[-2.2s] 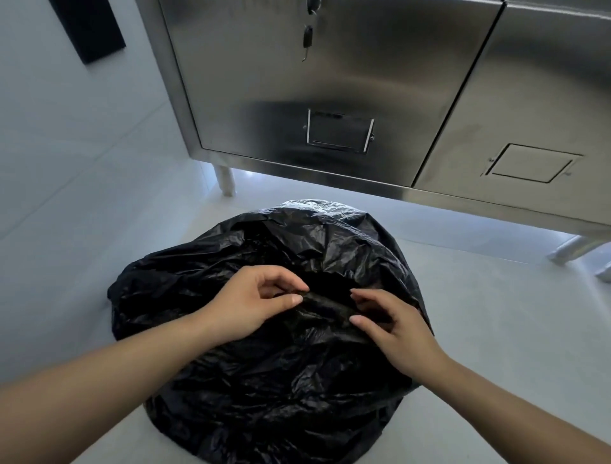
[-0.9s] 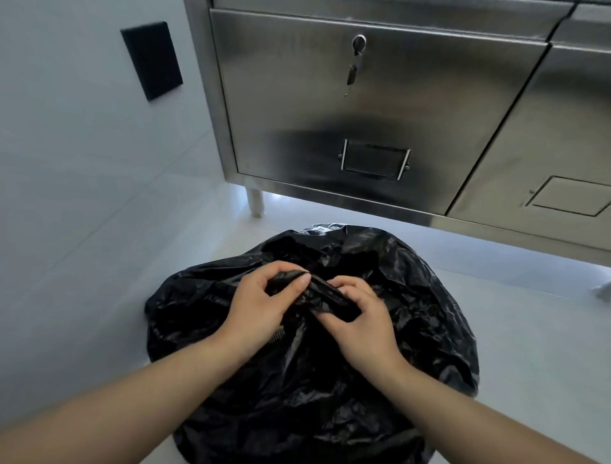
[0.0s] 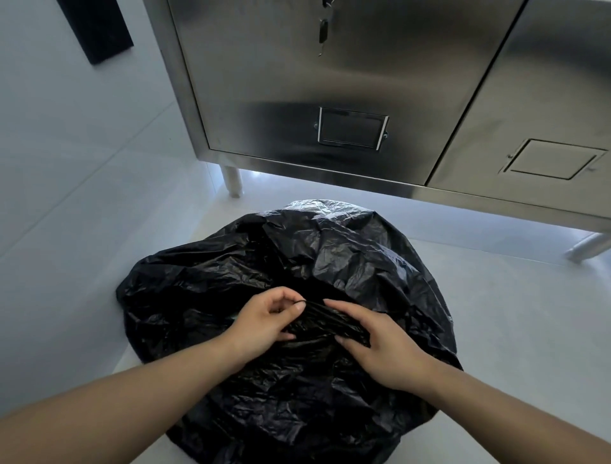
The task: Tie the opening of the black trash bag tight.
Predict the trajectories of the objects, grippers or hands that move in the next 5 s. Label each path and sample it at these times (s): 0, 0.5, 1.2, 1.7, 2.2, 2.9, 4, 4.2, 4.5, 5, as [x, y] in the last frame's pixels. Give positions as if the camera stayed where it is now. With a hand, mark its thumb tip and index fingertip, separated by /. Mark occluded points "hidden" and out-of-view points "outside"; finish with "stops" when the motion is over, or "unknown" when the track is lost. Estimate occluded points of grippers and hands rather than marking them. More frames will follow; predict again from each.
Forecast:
black plastic trash bag: [291, 342] [294, 335] [305, 327] [336, 274] [318, 298] [323, 302] [332, 306] [334, 308] [331, 311] [325, 314]
left hand: [304, 303]/[307, 304] [280, 288]/[281, 282] [275, 272]/[279, 271] [292, 155]/[309, 160] [289, 207]/[303, 188] [323, 187]/[336, 179] [358, 198]/[366, 174] [353, 180]/[369, 165] [368, 205]/[386, 170] [359, 201]/[363, 204]
right hand: [334, 336]/[320, 297] [343, 300]/[338, 277] [373, 272]/[377, 246] [398, 173]/[417, 144] [355, 218]/[367, 191] [394, 209]/[406, 184] [393, 196]/[395, 178] [397, 211]/[392, 192] [378, 223]/[382, 190] [370, 223]/[372, 211]

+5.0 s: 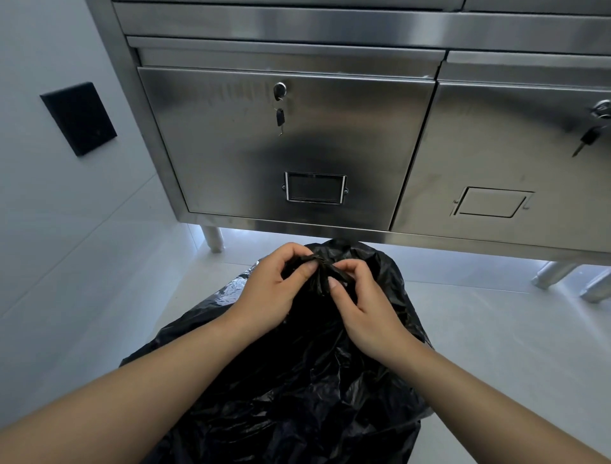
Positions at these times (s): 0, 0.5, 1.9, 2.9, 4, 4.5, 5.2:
black plastic trash bag: [291, 371] [292, 369] [282, 368] [295, 386] [292, 385] [292, 382] [294, 380]
left hand: [315, 260]/[319, 263] [298, 246]/[303, 244] [266, 236]/[274, 224] [331, 271]/[344, 247] [332, 275]/[334, 271] [321, 287]/[320, 286] [363, 294]/[358, 267]
right hand: [328, 279]/[330, 267] [317, 274]/[321, 258] [330, 244]/[332, 234] [353, 281]/[340, 256] [338, 269]/[334, 268] [362, 251]/[357, 261] [361, 248]/[359, 256]

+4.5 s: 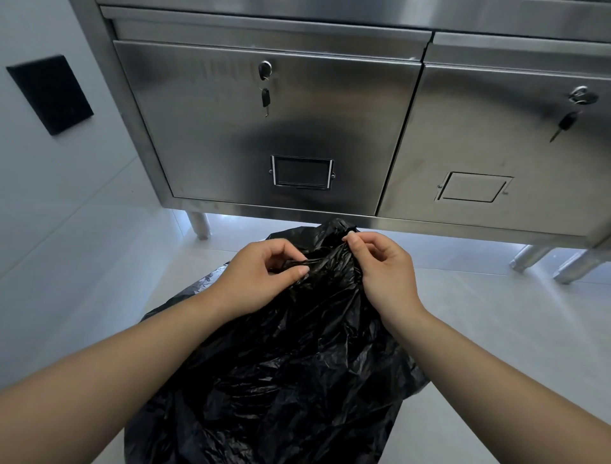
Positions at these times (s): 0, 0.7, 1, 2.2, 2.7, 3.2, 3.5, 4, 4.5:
black plastic trash bag: [279, 359] [281, 356] [282, 353] [285, 340] stops
left hand: [307, 268]/[306, 266] [347, 273]/[343, 247] [362, 285]/[349, 238] [311, 237]/[331, 226] [315, 254]/[333, 246] [319, 240]/[330, 229] [305, 222]/[317, 221] [336, 257]/[335, 254] [319, 235]/[328, 233]
right hand: [348, 232]/[342, 242] [346, 229]/[344, 236] [342, 228]/[339, 235] [342, 264]/[338, 214] [342, 262]/[335, 235] [336, 251]/[336, 245] [327, 268]/[323, 240] [340, 249]/[337, 239] [338, 257]/[331, 229]

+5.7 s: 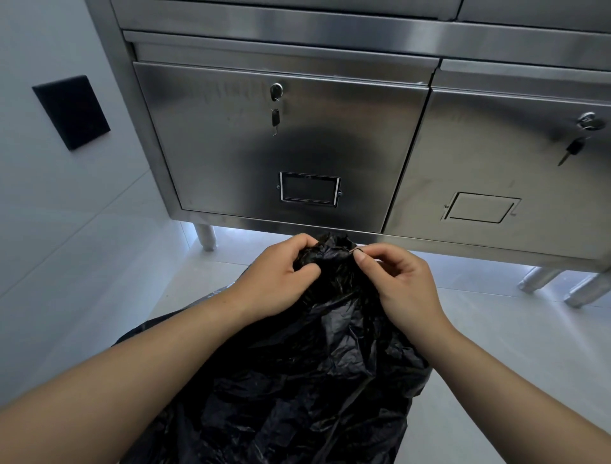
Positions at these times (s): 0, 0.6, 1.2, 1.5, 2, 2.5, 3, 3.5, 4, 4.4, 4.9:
black plastic trash bag: [286, 365] [287, 370] [280, 392] [279, 384] [278, 364] [285, 373] [280, 373] [282, 374] [281, 373] [278, 374] [276, 353]
left hand: [318, 267]/[330, 258] [324, 267]/[334, 257] [315, 279]/[317, 276] [298, 262]/[300, 261] [304, 225]/[303, 224] [332, 258]/[335, 262] [317, 260]/[321, 266] [317, 270]/[329, 261] [316, 292]/[316, 286] [306, 266]/[306, 262] [270, 220]/[273, 225]
right hand: [353, 252]/[351, 257] [355, 251]/[350, 253] [350, 283]/[351, 285] [361, 275]/[357, 277] [364, 247]/[362, 252] [355, 257]/[354, 263] [332, 278]/[336, 273] [334, 284]/[342, 283] [342, 283]/[345, 282] [357, 278]/[362, 280] [379, 253]/[382, 253]

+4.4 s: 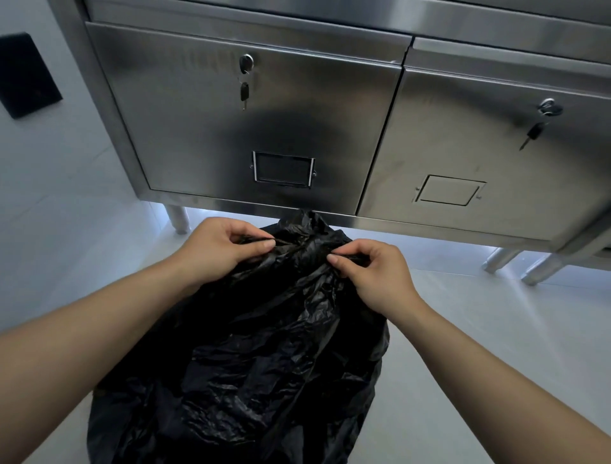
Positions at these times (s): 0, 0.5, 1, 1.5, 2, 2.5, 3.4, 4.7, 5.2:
black plastic trash bag: [246, 349] [244, 329] [251, 333] [250, 336] [250, 342] [248, 346] [252, 357] [253, 339] [252, 352]
left hand: [275, 244]/[275, 240] [239, 197]/[242, 203] [308, 242]/[309, 224] [309, 243]/[302, 240] [297, 247]/[287, 250] [287, 251]/[277, 259] [251, 248]/[252, 249] [294, 246]/[292, 246] [305, 268]/[308, 252]
right hand: [326, 256]/[330, 257] [347, 230]/[349, 230] [319, 246]/[322, 244] [310, 246]/[322, 236] [295, 259]/[303, 242] [307, 262]/[317, 266] [344, 268]/[351, 275] [311, 235]/[321, 236] [302, 257]/[310, 234]

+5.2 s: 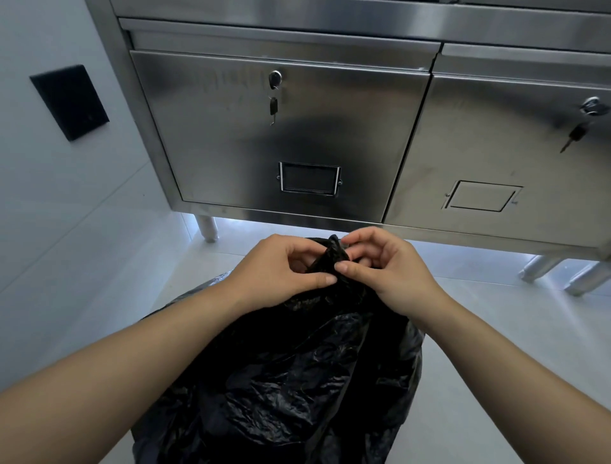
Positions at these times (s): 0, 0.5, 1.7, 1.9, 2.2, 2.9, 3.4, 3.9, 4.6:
black plastic trash bag: [286, 362] [281, 363] [265, 373] [262, 384] [265, 366] hidden hidden hidden hidden
left hand: [337, 278]/[340, 262] [330, 257]/[311, 280] [288, 298]/[294, 272] [276, 308]/[283, 283] [280, 276]/[285, 263] unknown
right hand: [333, 267]/[341, 244] [323, 278]/[335, 248] [294, 288]/[299, 248] [273, 312]/[277, 283] [298, 292]/[298, 262] unknown

